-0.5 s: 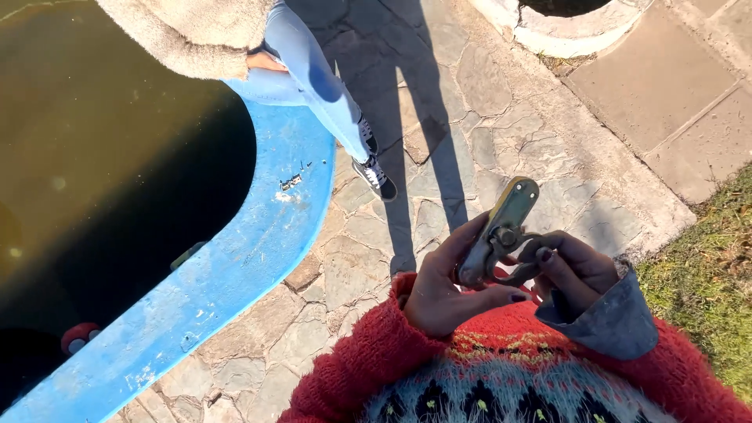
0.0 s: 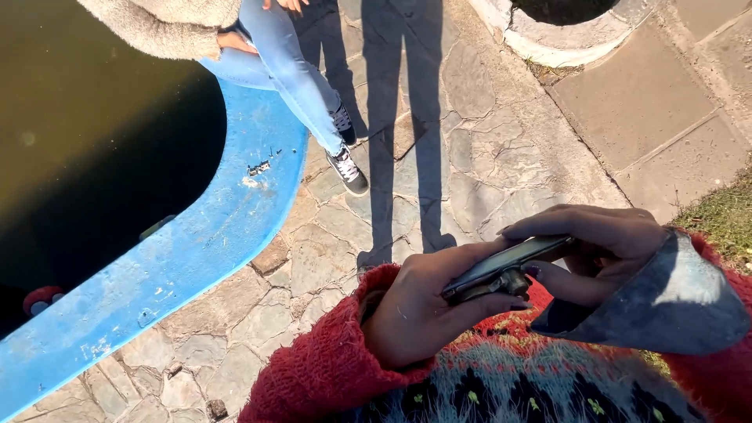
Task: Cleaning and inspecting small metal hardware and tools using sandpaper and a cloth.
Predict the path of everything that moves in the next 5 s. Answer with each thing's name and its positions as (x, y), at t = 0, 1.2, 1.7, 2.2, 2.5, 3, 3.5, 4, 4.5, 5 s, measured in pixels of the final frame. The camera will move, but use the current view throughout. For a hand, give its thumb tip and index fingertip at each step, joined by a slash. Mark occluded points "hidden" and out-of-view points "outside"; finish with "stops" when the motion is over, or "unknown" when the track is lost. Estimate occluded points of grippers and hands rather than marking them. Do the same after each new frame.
brass metal latch with handle: (508, 268) (521, 271) (513, 278) (512, 292) (503, 302) (540, 272) (624, 230) (716, 226) (739, 232) outside
gray sandpaper sheet: (664, 305) (647, 314) (641, 326) (640, 345) (615, 372) (631, 383) (684, 369) outside outside outside
left hand: (507, 311)/(506, 245) (526, 309)/(528, 274) (512, 317)/(519, 280) (506, 331)/(513, 298) (492, 338)/(501, 310) (518, 291)/(559, 251) (658, 212)/(656, 201) outside outside outside
right hand: (542, 276)/(519, 230) (543, 276)/(540, 253) (539, 281)/(531, 260) (527, 292)/(528, 275) (508, 307)/(519, 297) (562, 292)/(557, 294) (625, 270)/(631, 235) (698, 273)/(699, 236) outside/(736, 232) outside

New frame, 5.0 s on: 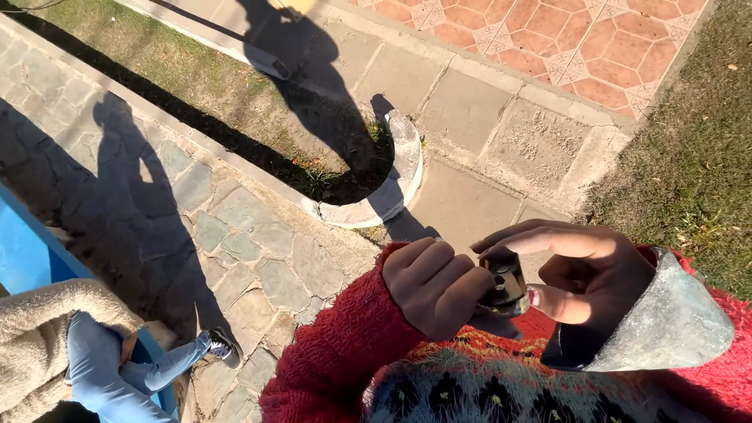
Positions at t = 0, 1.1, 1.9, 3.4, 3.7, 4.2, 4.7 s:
brass metal latch with handle: (502, 282) (494, 267) (466, 202) (451, 148) (466, 175) (446, 135) (434, 126)
gray sandpaper sheet: (660, 323) (632, 260) (554, 185) (528, 76) (524, 94) (530, 62) (525, 136)
left hand: (524, 324)/(477, 274) (475, 254)/(458, 259) (490, 219)/(432, 212) (458, 152)/(442, 153) (428, 172)/(446, 160) (394, 186)/(396, 176) (407, 136)/(421, 107)
right hand: (532, 294)/(499, 255) (494, 274)/(484, 242) (479, 226)/(456, 206) (488, 145)/(473, 145) (476, 139)/(475, 157) (466, 89)/(468, 107) (480, 132)/(467, 131)

